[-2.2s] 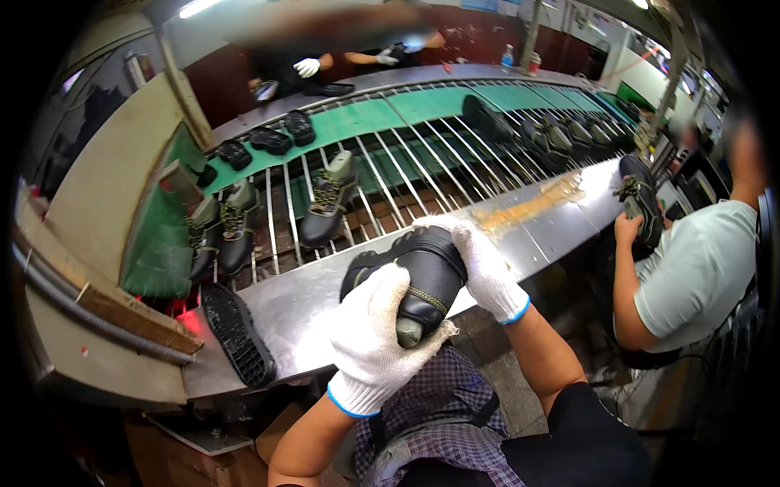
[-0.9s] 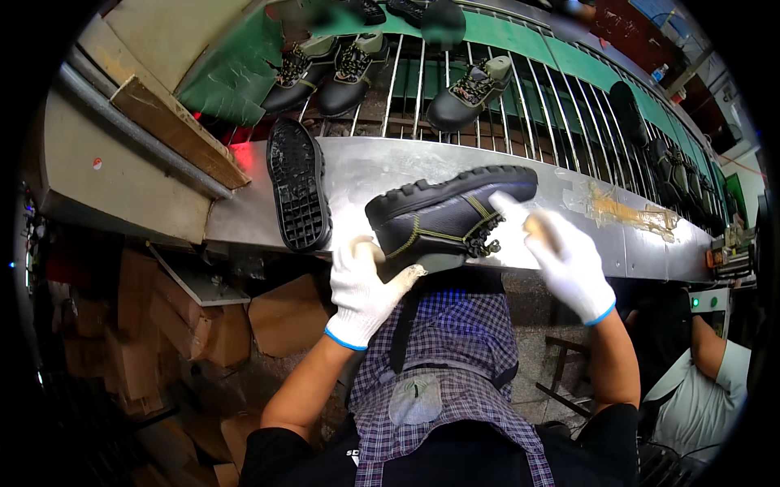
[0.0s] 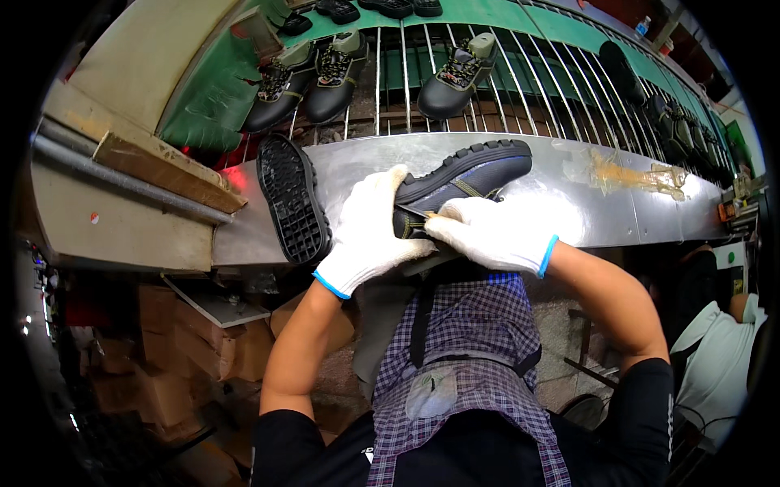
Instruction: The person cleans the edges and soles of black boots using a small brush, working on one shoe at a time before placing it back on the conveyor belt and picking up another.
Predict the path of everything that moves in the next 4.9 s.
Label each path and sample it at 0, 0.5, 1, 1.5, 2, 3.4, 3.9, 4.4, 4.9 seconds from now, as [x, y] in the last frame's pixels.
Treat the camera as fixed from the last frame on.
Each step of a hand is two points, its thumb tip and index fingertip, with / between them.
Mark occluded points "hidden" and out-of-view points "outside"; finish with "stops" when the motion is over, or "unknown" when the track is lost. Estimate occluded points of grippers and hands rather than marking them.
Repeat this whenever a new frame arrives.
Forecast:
black boot with yellow stitching and treaded sole: [461, 189] [460, 199] [465, 193] [475, 183] [472, 191] [461, 215] [443, 205] [475, 140] [578, 215]
small knife with wooden handle: [427, 215] [520, 187] [497, 197] [531, 191] [528, 187] [466, 149] [584, 192] [584, 192] hidden
left hand: [424, 244]/[400, 170] [427, 245]/[405, 175] [447, 220]/[437, 169] [470, 203]/[456, 137] [492, 211]/[465, 149] [471, 209]/[455, 162] [423, 255]/[369, 219] [474, 195]/[396, 117] [586, 283]/[613, 223]
right hand: [434, 223]/[451, 227] [522, 205]/[539, 193] [499, 217]/[517, 204] [522, 207]/[536, 205] [517, 203]/[528, 199] [470, 176]/[487, 147] [508, 193]/[511, 141] [554, 39]/[482, 26] [621, 200]/[608, 177]

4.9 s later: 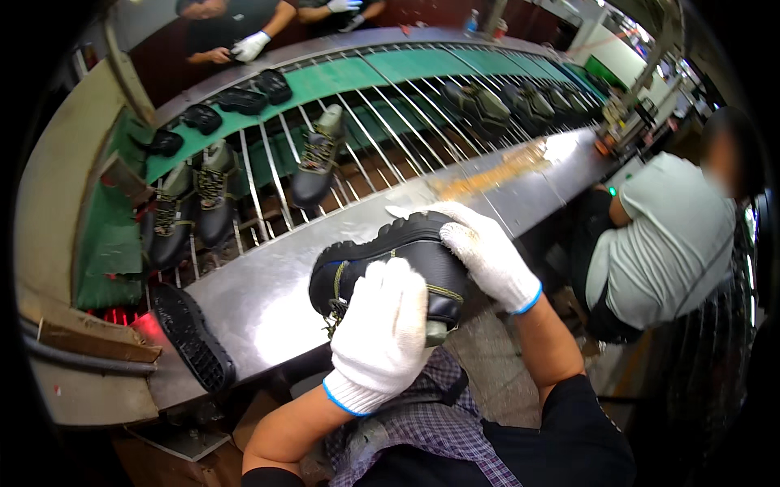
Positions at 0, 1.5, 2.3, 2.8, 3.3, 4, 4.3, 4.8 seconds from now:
black boot with yellow stitching and treaded sole: [396, 270] [341, 284] [343, 295] [335, 281] [334, 282] [296, 301] [296, 301] [326, 280]
small knife with wooden handle: hidden [437, 214] [346, 285] [331, 323] [406, 239] [381, 287] [403, 287] [427, 247]
left hand: [438, 319]/[419, 269] [288, 293]/[278, 261] [304, 323]/[293, 270] [299, 319]/[286, 266] [308, 316]/[301, 279] [369, 296]/[352, 232] [377, 302]/[365, 243] [329, 318]/[295, 272]
right hand: [437, 233]/[423, 215] [450, 228]/[447, 207] [366, 289]/[362, 282] [349, 335]/[358, 313] [408, 258]/[417, 238] [381, 289]/[381, 294] [410, 297]/[414, 280] [435, 252]/[444, 238]

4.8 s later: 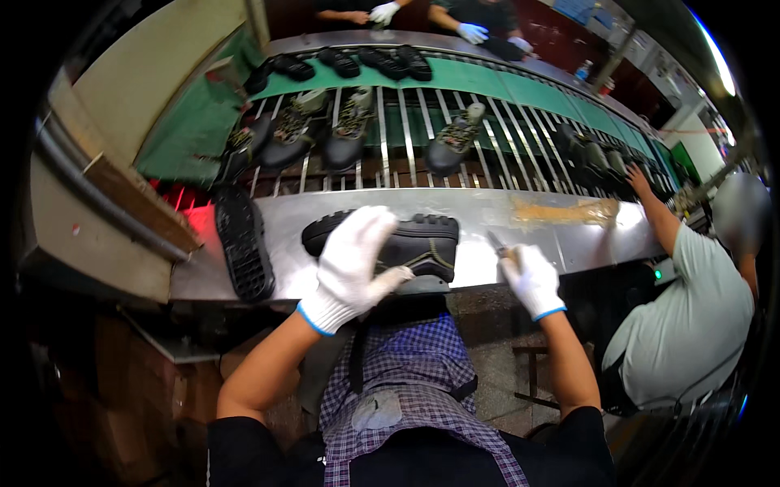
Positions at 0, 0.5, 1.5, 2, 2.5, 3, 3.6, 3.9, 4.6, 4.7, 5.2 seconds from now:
black boot with yellow stitching and treaded sole: [400, 247] [399, 238] [517, 137] [517, 137] [517, 137] hidden hidden hidden hidden hidden hidden
small knife with wooden handle: [505, 252] [526, 242] stops
black boot upper with yellow laces on a last: [455, 140] [455, 140] [455, 140] [455, 136] [358, 221] [414, 360] [439, 337] [445, 330] [432, 345] [428, 351] [421, 351]
black treaded rubber sole: [244, 242] [244, 242] [244, 242] [244, 242] [244, 242] [244, 242] [242, 245] [258, 236] [389, 315] stops
left hand: [402, 276]/[396, 220] [344, 251]/[318, 209] [360, 272]/[353, 256] [364, 268]/[351, 250] [365, 241]/[360, 225] [429, 275]/[428, 267] [226, 195]/[207, 201] [242, 169]/[261, 159] [413, 276]/[424, 276] [409, 274]/[428, 273] [413, 278]/[435, 264]
right hand: [503, 262]/[514, 253] [444, 211]/[439, 219] [466, 155]/[483, 154] [472, 132]/[479, 137] [390, 227]/[382, 209] [451, 311]/[428, 316] [466, 324]/[440, 328] [473, 311]/[436, 312] [460, 329]/[420, 331] [455, 332]/[416, 336] [444, 336]/[414, 341]

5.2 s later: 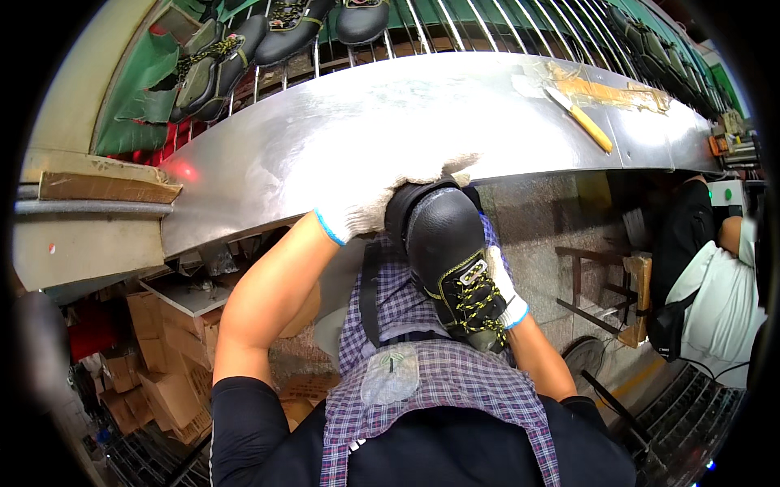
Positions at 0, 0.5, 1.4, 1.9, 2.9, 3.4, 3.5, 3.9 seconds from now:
black boot upper with yellow laces on a last: [456, 265] [453, 265] [455, 269] [458, 269] [478, 275] [469, 294] [470, 294] [445, 291]
black treaded rubber sole: [403, 217] [399, 213] [403, 222] [411, 217] [455, 210] [451, 224] [453, 227] [450, 198]
left hand: [433, 169]/[465, 147] [434, 155]/[462, 150] [445, 174]/[470, 156] [454, 168]/[484, 160] [430, 291]/[409, 218] [440, 258]/[445, 210] [444, 255]/[450, 206] [439, 220]/[419, 175]
right hand: [484, 241]/[448, 246] [481, 242]/[448, 246] [482, 246]/[451, 248] [484, 245]/[456, 245] [494, 210]/[478, 143] [509, 239]/[489, 155] [509, 242]/[490, 159] [476, 244]/[455, 161]

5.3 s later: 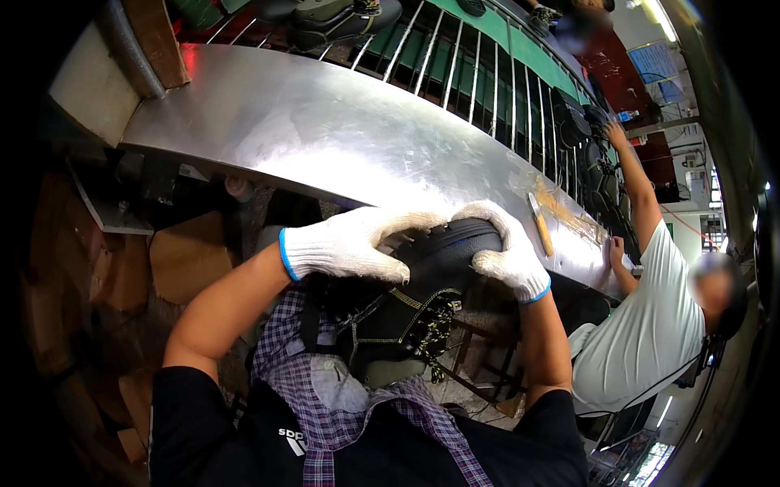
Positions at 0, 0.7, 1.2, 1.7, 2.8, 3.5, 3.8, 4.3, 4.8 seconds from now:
black boot upper with yellow laces on a last: [412, 310] [416, 309] [422, 304] [372, 284] [383, 280] [382, 294] [370, 278] [375, 284] [373, 277]
black treaded rubber sole: [420, 241] [436, 244] [413, 252] [419, 257] [419, 248] [421, 270] [413, 255] [426, 306] [426, 272]
left hand: [408, 278]/[440, 221] [386, 289]/[419, 243] [392, 324]/[380, 263] [387, 176]/[387, 192] [408, 178]/[401, 193] [437, 217]/[425, 210] [385, 165]/[393, 173] [398, 182]/[404, 172] [394, 168]/[398, 158]
right hand: [465, 266]/[457, 216] [477, 264]/[464, 223] [513, 216]/[451, 187] [404, 295]/[418, 216] [435, 242]/[431, 229] [400, 330]/[428, 279] [413, 302]/[435, 264] [409, 219]/[408, 209] [406, 184]/[400, 178]

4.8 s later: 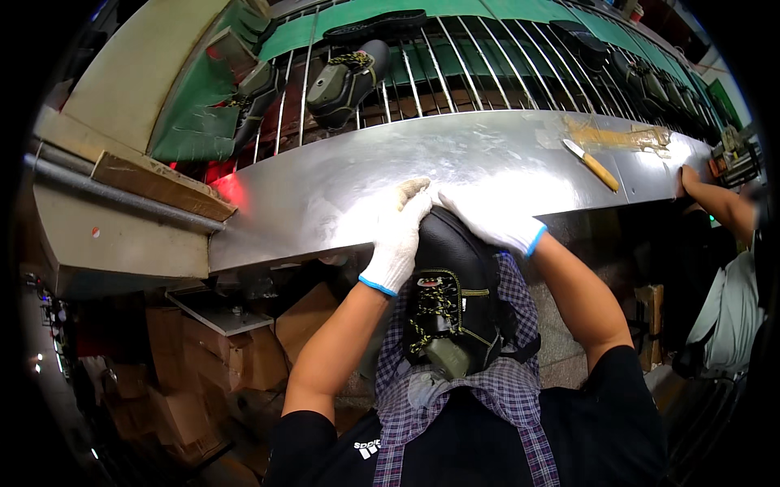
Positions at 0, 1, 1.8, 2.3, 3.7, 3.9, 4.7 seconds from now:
black boot upper with yellow laces on a last: [448, 292] [461, 240] [456, 278] [459, 250] [469, 222] [486, 196] [379, 175]
black treaded rubber sole: [494, 268] [483, 271] [461, 349] [471, 305] [506, 254] [562, 192] [383, 138]
left hand: [420, 196]/[423, 183] [434, 172]/[454, 183] [448, 228]/[455, 221] [469, 326]/[454, 280] [458, 218]/[450, 154] [499, 284]/[445, 127] [342, 180]/[307, 179]
right hand: [435, 204]/[436, 197] [471, 330]/[493, 256] [479, 359]/[471, 344] [477, 325]/[487, 271] [486, 280]/[469, 231] [564, 150]/[505, 108] [609, 181]/[610, 160]

